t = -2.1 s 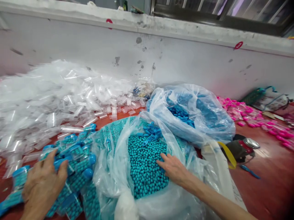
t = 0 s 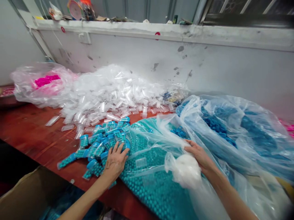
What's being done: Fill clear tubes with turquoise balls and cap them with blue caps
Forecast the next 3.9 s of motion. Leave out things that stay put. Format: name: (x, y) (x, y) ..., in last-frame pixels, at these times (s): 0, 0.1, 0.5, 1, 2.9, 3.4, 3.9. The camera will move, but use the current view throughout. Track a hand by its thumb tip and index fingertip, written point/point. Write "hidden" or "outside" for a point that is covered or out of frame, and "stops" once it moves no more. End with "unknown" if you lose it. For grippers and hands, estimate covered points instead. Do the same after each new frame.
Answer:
clear plastic bag of turquoise balls: hidden hidden (174, 165) (168, 162) (194, 161) (192, 162) (202, 164)
pile of filled blue-capped tubes: (103, 147) (103, 147) (101, 147) (102, 146) (111, 142) stops
left hand: (126, 155)/(129, 149) (125, 155)/(128, 149) (115, 153)/(119, 148) (130, 146)/(132, 137) (162, 130)/(160, 134) (155, 125)/(154, 125) (181, 173)/(185, 169)

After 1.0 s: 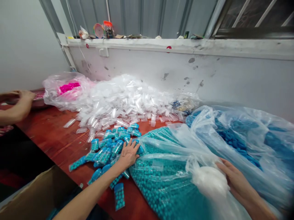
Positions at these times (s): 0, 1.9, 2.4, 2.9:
clear plastic bag of turquoise balls: (179, 177) (205, 182) (188, 183) (195, 180)
pile of filled blue-capped tubes: (113, 152) (122, 149) stops
left hand: (137, 154)/(140, 145) (172, 140)/(170, 144) (165, 135)/(164, 134) (195, 192)/(199, 187)
right hand: (213, 163)/(214, 158) (260, 163)/(264, 158) (228, 177)/(218, 156) (172, 218)/(163, 194)

